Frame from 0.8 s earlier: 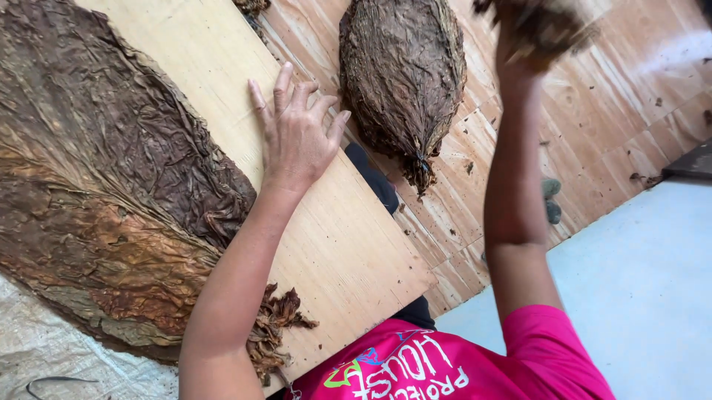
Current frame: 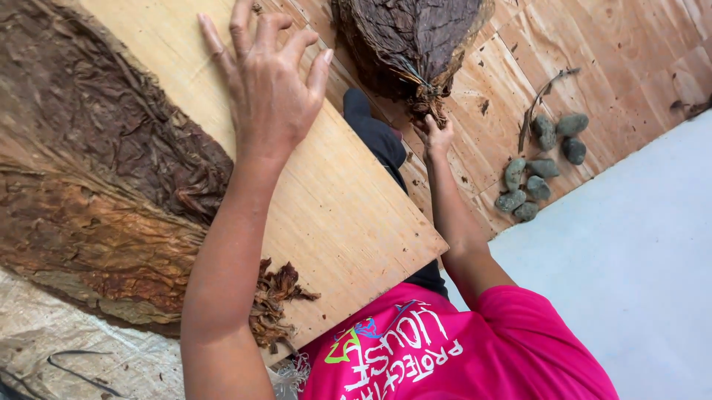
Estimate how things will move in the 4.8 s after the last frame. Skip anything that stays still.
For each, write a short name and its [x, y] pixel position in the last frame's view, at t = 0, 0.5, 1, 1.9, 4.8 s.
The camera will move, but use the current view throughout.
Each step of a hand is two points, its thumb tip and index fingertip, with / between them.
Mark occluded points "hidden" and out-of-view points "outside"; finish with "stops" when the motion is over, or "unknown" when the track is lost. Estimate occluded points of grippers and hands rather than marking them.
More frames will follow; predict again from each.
tied bundle of dark dried tobacco leaves: [412, 39] [373, 4] stops
large stack of loose brown tobacco leaves: [111, 183] [111, 183] [164, 207] [161, 246] [145, 225]
left hand: [333, 53]/[319, 41] [302, 44]/[294, 15] [150, 216]/[71, 187] [120, 335]/[130, 292] unknown
right hand: [427, 115]/[442, 111] [436, 134]/[445, 117] [509, 141]/[509, 133] [260, 321]/[230, 311] [196, 277]/[194, 227]

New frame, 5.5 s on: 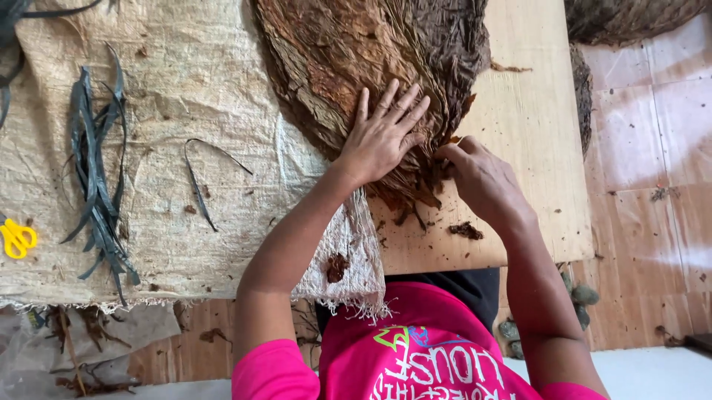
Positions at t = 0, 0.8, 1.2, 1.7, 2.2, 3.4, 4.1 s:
large stack of loose brown tobacco leaves: [378, 72] [381, 100] [380, 102] [378, 103] [376, 107] [381, 103] [375, 103]
left hand: [424, 135]/[427, 97] [382, 105]/[388, 90] [405, 125]/[412, 111] [417, 155]/[438, 125] [398, 118]/[407, 107] [388, 109]/[394, 96] [404, 141]/[431, 124]
right hand: [457, 165]/[440, 153] [439, 168]/[454, 169] [443, 165]/[451, 166] [439, 164]/[443, 157] [429, 189]/[440, 180] [443, 198]/[444, 195] [439, 190]/[438, 187]

